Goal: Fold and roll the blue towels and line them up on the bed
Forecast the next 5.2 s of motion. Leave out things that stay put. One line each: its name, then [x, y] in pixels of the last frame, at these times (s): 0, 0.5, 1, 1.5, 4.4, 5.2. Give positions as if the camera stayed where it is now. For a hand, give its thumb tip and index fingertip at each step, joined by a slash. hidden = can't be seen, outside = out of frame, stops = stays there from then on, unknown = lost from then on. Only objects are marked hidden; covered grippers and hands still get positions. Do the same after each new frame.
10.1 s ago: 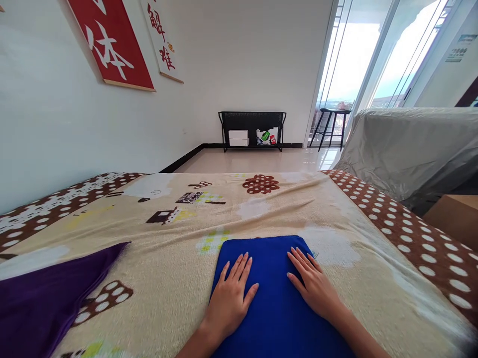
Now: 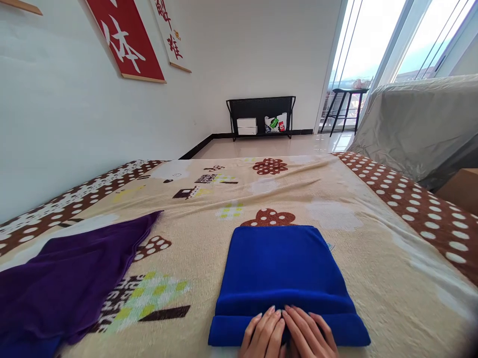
blue towel: [284, 283] [282, 288] [283, 300] [283, 303] outside [295, 326]
left hand: [284, 344]/[289, 321] [241, 327]/[244, 298] [242, 332]/[245, 301] [237, 341]/[239, 309] [237, 357]/[235, 320] outside/[287, 338]
right hand: [295, 333]/[281, 315] [330, 333]/[331, 298] [329, 334]/[329, 300] [332, 335]/[330, 302] unknown

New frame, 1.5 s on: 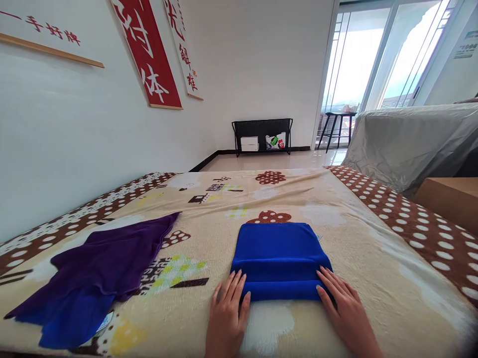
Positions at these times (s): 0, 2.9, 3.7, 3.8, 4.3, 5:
blue towel: [279, 263] [290, 267] [285, 263] [285, 262] [284, 265] [286, 290]
left hand: [246, 296]/[248, 275] [247, 305]/[245, 278] [275, 311]/[282, 285] [271, 310]/[277, 284] [234, 305]/[246, 283] [227, 315]/[237, 298]
right hand: [317, 293]/[316, 273] outside [299, 312]/[282, 288] [300, 313]/[285, 287] [338, 306]/[324, 283] [350, 316]/[344, 314]

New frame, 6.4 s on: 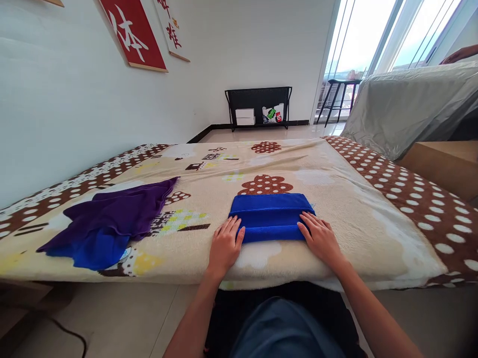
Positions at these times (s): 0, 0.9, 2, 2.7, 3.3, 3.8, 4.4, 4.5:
right hand: [300, 225]/[299, 215] [299, 225]/[298, 215] [299, 226]/[299, 216] [299, 225]/[299, 216] [300, 226]/[299, 216] [309, 230]/[306, 221] [311, 235]/[305, 228] [313, 235]/[308, 231]

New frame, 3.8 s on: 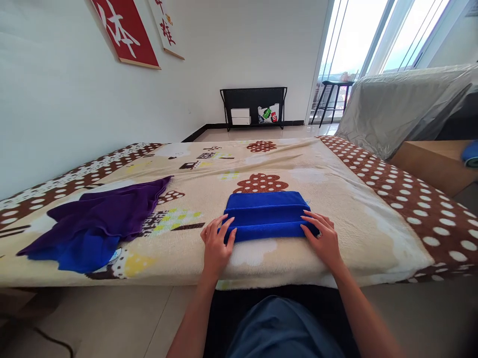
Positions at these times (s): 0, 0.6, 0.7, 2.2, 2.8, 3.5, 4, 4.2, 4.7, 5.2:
left hand: [234, 230]/[235, 220] [224, 240]/[234, 228] [222, 238]/[231, 229] [243, 225]/[244, 220] [233, 207]/[233, 206] [231, 198]/[231, 197] [267, 219]/[266, 212] [247, 215]/[247, 208] [262, 211]/[261, 202] [234, 210]/[235, 203]
right hand: [304, 226]/[301, 218] [306, 231]/[300, 225] [308, 232]/[303, 227] [291, 218]/[292, 214] [299, 203]/[298, 201] [300, 194]/[301, 195] [270, 217]/[265, 212] [284, 212]/[283, 206] [271, 212]/[270, 203] [301, 211]/[297, 202]

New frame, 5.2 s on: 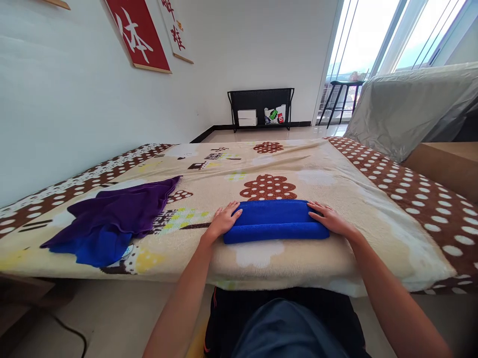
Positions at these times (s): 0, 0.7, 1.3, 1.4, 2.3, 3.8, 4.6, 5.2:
left hand: [241, 211]/[242, 204] [234, 243]/[242, 230] [229, 236]/[231, 224] [228, 235]/[231, 224] [269, 227]/[268, 218] [240, 229]/[248, 223] [240, 236]/[246, 220] [236, 233]/[239, 218]
right hand: [309, 214]/[304, 205] [319, 240]/[313, 226] [324, 231]/[319, 222] [325, 231]/[318, 225] [292, 227]/[293, 216] [307, 230]/[294, 217] [303, 234]/[297, 218] [313, 232]/[309, 217]

